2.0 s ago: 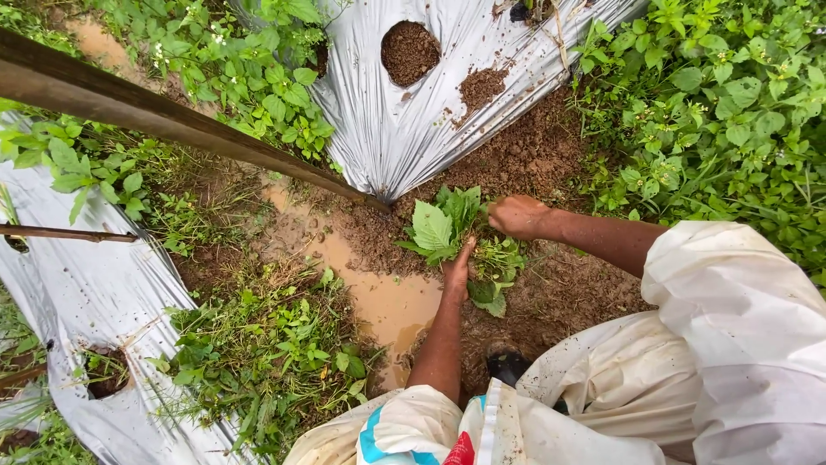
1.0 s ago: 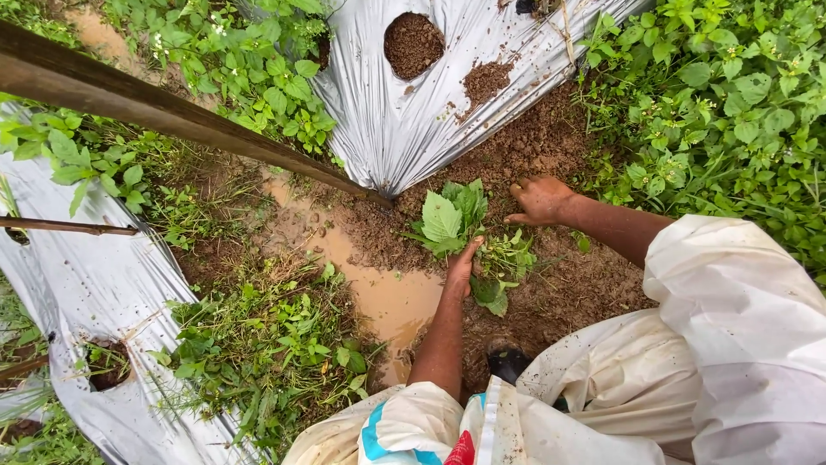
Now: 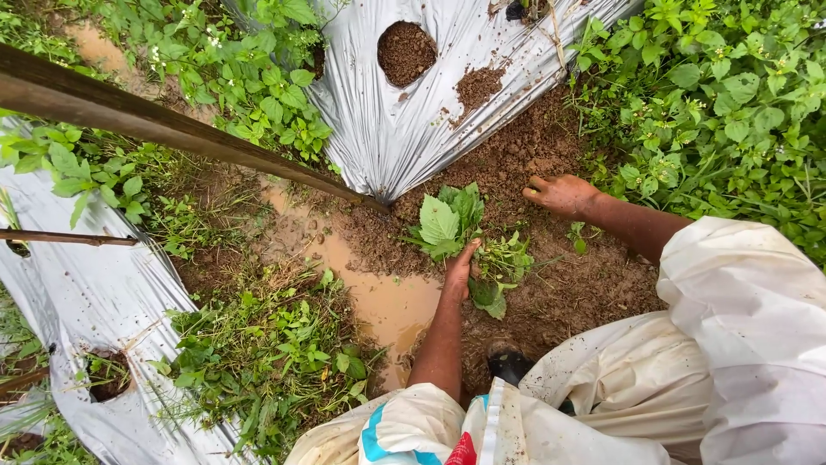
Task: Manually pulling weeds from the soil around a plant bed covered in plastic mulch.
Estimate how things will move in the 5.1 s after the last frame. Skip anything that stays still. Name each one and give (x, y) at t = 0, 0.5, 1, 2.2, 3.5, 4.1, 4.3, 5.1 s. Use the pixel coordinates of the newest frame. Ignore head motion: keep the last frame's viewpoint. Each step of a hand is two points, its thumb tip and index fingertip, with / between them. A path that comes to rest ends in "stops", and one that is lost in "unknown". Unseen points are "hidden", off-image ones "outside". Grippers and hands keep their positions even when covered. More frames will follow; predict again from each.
bunch of broad-leaved weeds: (467, 243) (468, 242) (469, 245) (467, 245) (492, 239) (488, 266) (428, 306) (273, 347)
left hand: (481, 241)/(465, 254) (481, 240)/(461, 255) (481, 241)/(466, 255) (481, 242)/(470, 254) (502, 239)/(495, 246) (489, 275)/(462, 274) (415, 316)/(399, 300) (302, 372)/(262, 335)
right hand: (549, 201)/(532, 191) (551, 205)/(579, 182) (586, 194)/(597, 197) (579, 202)/(591, 194) (513, 254)/(527, 250) (524, 224)/(533, 226) (518, 236)/(525, 233) (507, 229)/(512, 221)

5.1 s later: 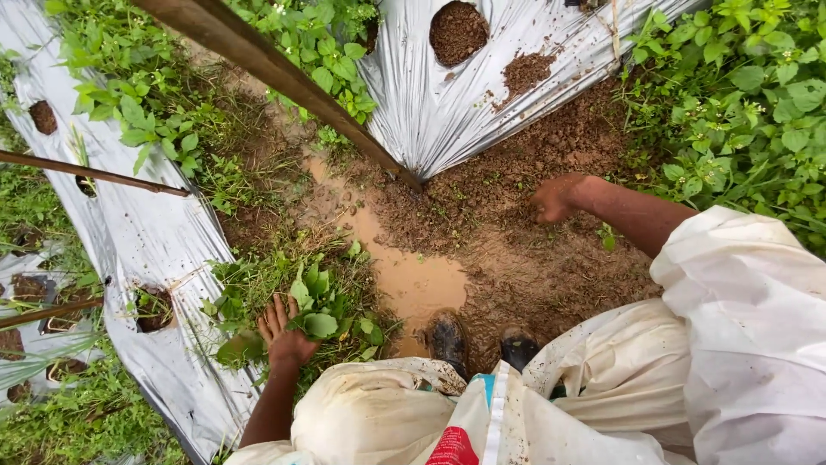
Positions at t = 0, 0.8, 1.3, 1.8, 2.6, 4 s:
left hand: (325, 332)/(293, 293) (546, 183)/(545, 165) (575, 148)/(578, 135) (593, 131)/(585, 138) (705, 64)/(682, 116) (628, 145)/(607, 148)
right hand: (539, 220)/(544, 212) (601, 180)/(627, 165) (597, 194)/(613, 185) (602, 204)/(602, 211) (800, 59)/(780, 71) (618, 203)/(622, 211)

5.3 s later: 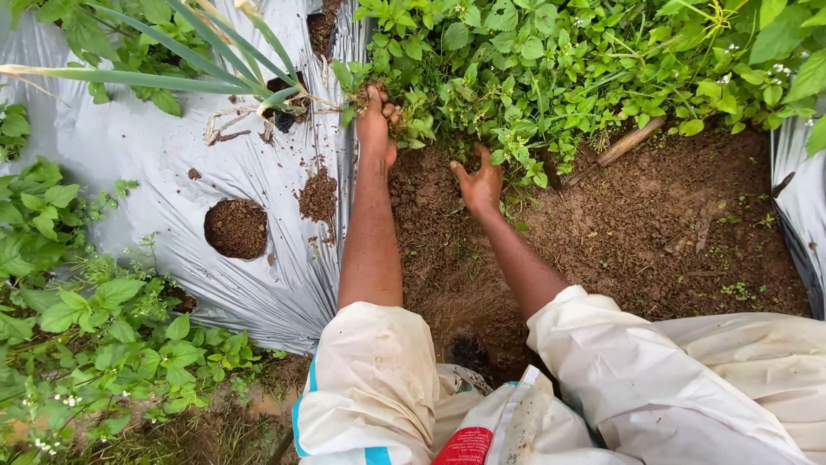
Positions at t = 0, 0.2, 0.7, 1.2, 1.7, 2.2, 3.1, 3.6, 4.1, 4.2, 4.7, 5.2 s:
small bunch of weeds with muddy roots: (387, 114) (412, 152) (409, 159) (428, 180) (410, 155) (414, 164) (418, 166) (418, 171) (383, 181) (417, 175) (416, 170) (425, 186)
left hand: (378, 92)/(394, 102) (416, 107)/(425, 127) (429, 116)/(424, 135) (463, 125)/(454, 140) (418, 120)/(413, 132) (429, 140)/(420, 148) (433, 132)/(423, 140) (449, 141)/(431, 144) (431, 172)/(421, 176) (436, 167)/(423, 162) (435, 158)/(422, 151) (468, 146)/(459, 163)
right hand: (453, 164)/(475, 148) (447, 155)/(455, 143) (476, 171)/(479, 171) (463, 144)/(462, 148) (457, 177)/(470, 166) (467, 162)/(470, 162) (498, 166)/(503, 169) (439, 180)/(435, 161) (507, 181)/(520, 176) (500, 185)/(519, 182) (506, 183)/(506, 196) (522, 182)/(507, 197)

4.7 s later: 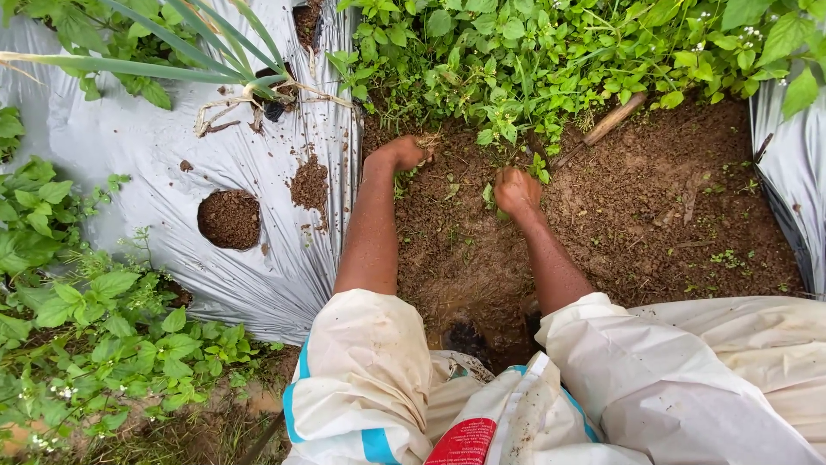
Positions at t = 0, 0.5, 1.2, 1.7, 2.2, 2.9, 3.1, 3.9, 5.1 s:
small bunch of weeds with muddy roots: (410, 165) (419, 179) (431, 155) (409, 178) (443, 158) (443, 168) (443, 166) (450, 170) (446, 142)
wooden-handled weeding sickle: (599, 130) (599, 130) (599, 130) (592, 165) (599, 183) stops
left hand: (428, 153)/(415, 147) (460, 137)/(452, 155) (438, 132)/(420, 135) (426, 159)/(413, 161) (475, 154)/(453, 163) (468, 172)/(450, 176) (467, 173)/(448, 177) (467, 172)/(451, 175) (467, 137)/(436, 142)
right hand: (499, 174)/(500, 188) (515, 171)/(501, 187) (537, 170)/(544, 150) (561, 210)/(568, 198) (470, 164)/(488, 145) (478, 162)/(478, 164) (476, 166)/(482, 165) (481, 166)/(488, 166) (465, 167)/(467, 157)

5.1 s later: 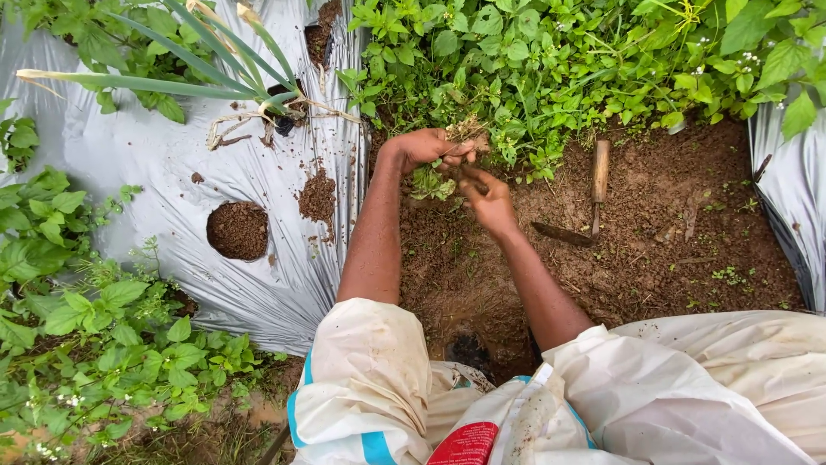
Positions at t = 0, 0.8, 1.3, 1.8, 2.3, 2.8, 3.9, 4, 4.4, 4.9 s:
small bunch of weeds with muddy roots: (448, 155) (461, 171) (464, 165) (433, 142) (444, 130) (472, 167) (460, 185) (463, 189) (464, 184) (449, 178)
left hand: (468, 150)/(438, 155) (493, 174)/(473, 169) (493, 168)/(479, 172) (456, 125)/(432, 144) (442, 87)/(446, 89) (497, 149)/(496, 164) (486, 181)/(468, 190) (485, 188)/(466, 191) (494, 181)/(478, 186) (469, 177)/(458, 185)
right hand: (467, 179)/(468, 169) (501, 167)/(508, 156) (505, 157)/(513, 149) (574, 135)/(575, 136) (454, 194)/(453, 189) (490, 174)/(512, 122) (494, 172)/(476, 173) (494, 171)/(479, 177) (496, 171)/(482, 182) (478, 164)/(481, 189)

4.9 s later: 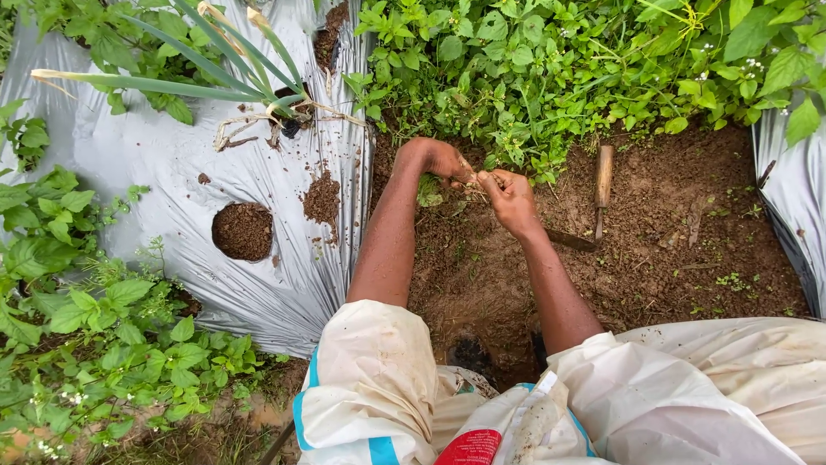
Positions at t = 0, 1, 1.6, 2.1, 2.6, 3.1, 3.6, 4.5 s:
small bunch of weeds with muddy roots: (452, 183) (449, 190) (418, 170) (418, 157) (434, 190) (443, 180) stops
left hand: (472, 182)/(460, 191) (455, 191)/(456, 197) (440, 150)/(441, 162) (423, 135)/(422, 136) (465, 186)/(453, 177) (466, 171)/(457, 159) (467, 172)/(457, 162) (472, 157)/(463, 164)
right hand: (480, 170)/(484, 195) (460, 204)/(462, 207) (523, 164)/(511, 185) (461, 221)/(463, 205) (525, 205)/(538, 197) (520, 185)/(523, 179) (527, 176)/(527, 184) (544, 163)/(547, 163)

